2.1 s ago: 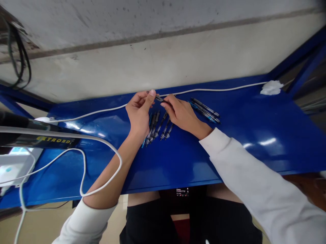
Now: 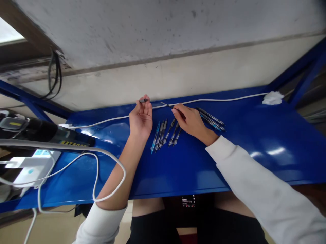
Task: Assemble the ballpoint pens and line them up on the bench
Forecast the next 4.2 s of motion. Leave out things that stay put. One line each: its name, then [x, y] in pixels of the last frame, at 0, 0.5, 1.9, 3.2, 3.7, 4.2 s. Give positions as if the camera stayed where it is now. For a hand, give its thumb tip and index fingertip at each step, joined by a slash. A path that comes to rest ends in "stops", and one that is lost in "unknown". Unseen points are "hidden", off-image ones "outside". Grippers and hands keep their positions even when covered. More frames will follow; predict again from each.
gray pen grip section: [144, 101] [150, 103] [160, 105] [151, 104] [149, 103] [159, 104]
left hand: [138, 99]/[142, 99] [144, 99]/[146, 98] [171, 106]/[167, 102] [160, 104]/[155, 100] [161, 103]/[155, 98] [173, 109]/[167, 103]

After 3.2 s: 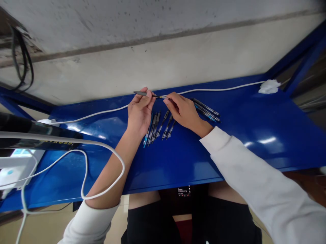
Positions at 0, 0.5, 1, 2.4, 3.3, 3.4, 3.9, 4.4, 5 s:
gray pen grip section: [142, 94] [139, 91] [149, 93] [153, 96] stops
left hand: [151, 93]/[146, 89] [151, 92]/[145, 87] [166, 98]/[158, 91] [171, 99]/[166, 97] [168, 97]/[164, 96] stops

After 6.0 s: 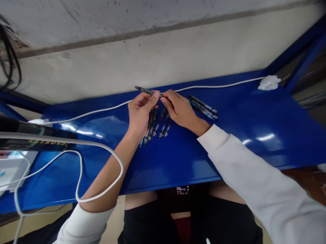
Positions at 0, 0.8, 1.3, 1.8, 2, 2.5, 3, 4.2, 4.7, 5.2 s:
black ballpoint pen: [159, 95] [158, 96] [159, 96] [158, 95] [158, 95] [158, 94] [158, 95] [157, 95] [157, 94] [183, 94]
gray pen grip section: [145, 90] [144, 89] [144, 90] [144, 89] [145, 90] [144, 89] [144, 90] [142, 89] [142, 87] [178, 105]
left hand: [161, 93]/[159, 95] [159, 92]/[159, 93] [159, 93]/[159, 92] [158, 91]/[159, 98] [158, 91]/[160, 95] [158, 91]/[159, 97] [157, 91]/[157, 95] [155, 90]/[158, 97] [156, 90]/[161, 92] [115, 78]/[144, 85]
right hand: [162, 100]/[162, 102] [160, 103]/[160, 97] [160, 103]/[161, 98] [159, 103]/[162, 98] [162, 101]/[162, 102] [162, 101]/[162, 102] [161, 101]/[162, 101] [160, 91]/[163, 106] [160, 90]/[166, 101] [187, 72]/[189, 84]

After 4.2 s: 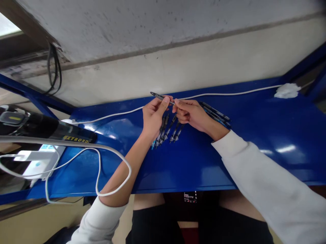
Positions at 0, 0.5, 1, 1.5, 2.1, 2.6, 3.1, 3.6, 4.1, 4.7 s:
black ballpoint pen: [171, 102] [171, 101] [194, 101] [199, 108] [200, 103] [216, 111] [192, 124] hidden hidden hidden
gray pen grip section: [158, 96] [158, 95] [189, 111] [193, 119] [194, 115] [213, 119] [188, 119] hidden hidden hidden
blue ballpoint pen: [215, 117] [215, 117] [215, 117] [215, 117] [215, 117] [215, 117] [215, 117] [215, 117] [209, 117] [207, 120]
left hand: [169, 97]/[171, 104] [171, 98]/[174, 99] [136, 87]/[159, 92] [142, 88]/[163, 97] [185, 110]/[187, 110] [193, 130]/[198, 128] [181, 120]/[187, 118] [180, 120]/[185, 119] [184, 121]/[184, 121] [183, 119]/[185, 116]
right hand: [174, 99]/[176, 112] [174, 97]/[178, 108] [199, 81]/[201, 92] [207, 84]/[209, 99] [206, 78]/[206, 96] [229, 82]/[217, 105] [191, 137]/[186, 127] [198, 132]/[195, 130] [213, 123]/[214, 120] [218, 119]/[218, 120]

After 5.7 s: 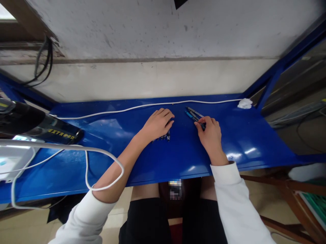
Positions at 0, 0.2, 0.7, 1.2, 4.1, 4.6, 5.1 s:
black ballpoint pen: [196, 116] [196, 116] [202, 117] [219, 114] [171, 103] [175, 103] [177, 102]
gray pen grip section: hidden hidden [197, 112] [219, 105] [171, 96] [175, 95] [177, 94]
right hand: [197, 122]/[199, 122] [198, 122]/[200, 121] [207, 128]/[205, 119] [214, 118]/[214, 111] [172, 92]/[167, 101] [176, 90]/[173, 102] [178, 90]/[174, 102]

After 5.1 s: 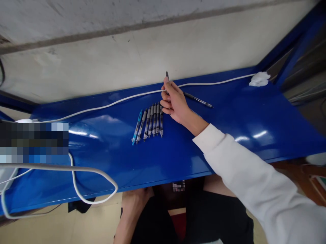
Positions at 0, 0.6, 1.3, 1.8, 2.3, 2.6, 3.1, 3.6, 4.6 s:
black ballpoint pen: [168, 88] [166, 88] [162, 89] [153, 91] [154, 92] [153, 91] [152, 92] stops
gray pen grip section: [167, 76] [164, 77] [159, 80] [145, 83] [144, 85] [142, 85] [142, 85] [135, 85] [122, 85]
left hand: [149, 182]/[151, 180] [149, 175]/[158, 174] [155, 84]/[161, 86] [149, 86]/[148, 85] [148, 87]/[146, 88] [147, 87]/[143, 88] [145, 84]/[147, 88] [139, 81]/[140, 91] [111, 79]/[122, 84]
right hand: [166, 70]/[164, 88] [165, 69]/[164, 90] [162, 73]/[158, 94] [151, 84]/[155, 101] [151, 96]/[154, 94] [152, 94]/[155, 99] [152, 93]/[155, 100] [150, 97]/[155, 96] [151, 96]/[152, 99]

